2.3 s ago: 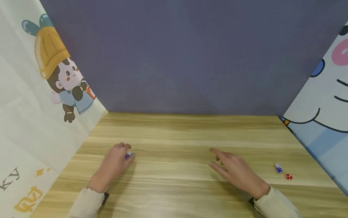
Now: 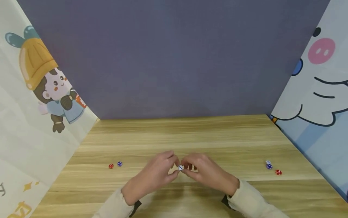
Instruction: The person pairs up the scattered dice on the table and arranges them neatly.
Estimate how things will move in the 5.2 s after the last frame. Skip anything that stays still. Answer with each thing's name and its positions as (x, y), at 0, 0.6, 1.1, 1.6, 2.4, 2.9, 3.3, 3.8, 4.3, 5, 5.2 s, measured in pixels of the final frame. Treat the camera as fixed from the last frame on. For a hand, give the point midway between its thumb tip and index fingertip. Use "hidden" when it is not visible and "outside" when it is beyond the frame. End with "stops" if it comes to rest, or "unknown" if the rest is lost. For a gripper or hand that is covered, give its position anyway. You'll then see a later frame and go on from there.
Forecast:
white die: (181, 168) (185, 181) (185, 189) stops
left hand: (180, 171) (184, 186) (187, 193) stops
right hand: (182, 172) (188, 186) (186, 194) (188, 191) (193, 189) (211, 179) (234, 168) (269, 159) (269, 164) stops

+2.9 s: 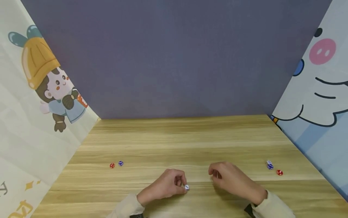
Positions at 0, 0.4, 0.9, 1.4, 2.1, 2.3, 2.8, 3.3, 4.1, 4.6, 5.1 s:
white die: (269, 162) (269, 162) (269, 162) (269, 162) (267, 162) (267, 162) (255, 158) (229, 161) (194, 187) stops
right hand: (212, 178) (235, 168) (270, 159) (270, 164) (270, 164) (270, 162) (257, 160) (230, 164) (195, 189) (192, 190) (192, 191)

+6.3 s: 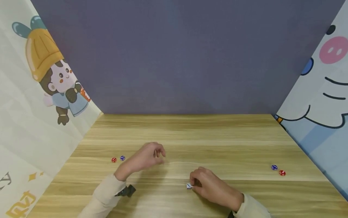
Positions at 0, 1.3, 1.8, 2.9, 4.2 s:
blue die: (122, 158) hidden hidden (184, 165) (187, 167)
left hand: (165, 161) (118, 155) (119, 153) (185, 169) (188, 171)

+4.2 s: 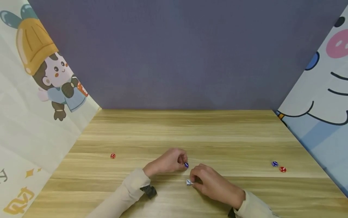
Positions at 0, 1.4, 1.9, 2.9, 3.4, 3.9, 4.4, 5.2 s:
blue die: (275, 164) (275, 164) (275, 164) (275, 164) (275, 164) (277, 172) (276, 172) (260, 167)
right hand: (193, 187) (195, 184) (213, 167) (267, 167) (272, 169) (279, 172) (279, 172) (261, 169)

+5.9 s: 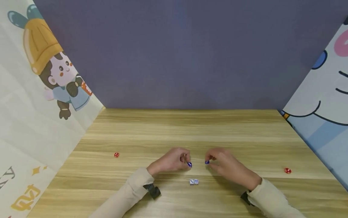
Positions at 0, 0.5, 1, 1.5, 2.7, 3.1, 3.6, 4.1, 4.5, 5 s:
blue die: (207, 162) (196, 166) stops
left hand: (191, 169) (190, 168) (192, 169) (192, 169) (192, 169) (193, 169) (161, 146) (122, 148) (119, 156) (116, 159)
right hand: (209, 166) (198, 169) stops

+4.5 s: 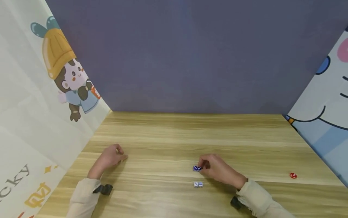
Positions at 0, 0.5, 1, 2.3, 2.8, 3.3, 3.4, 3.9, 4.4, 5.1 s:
red die: (123, 156) (122, 156) (123, 156) (138, 154) (178, 151) (193, 157) stops
left hand: (125, 157) (122, 160) (123, 160) (139, 158) (178, 155) (195, 161) stops

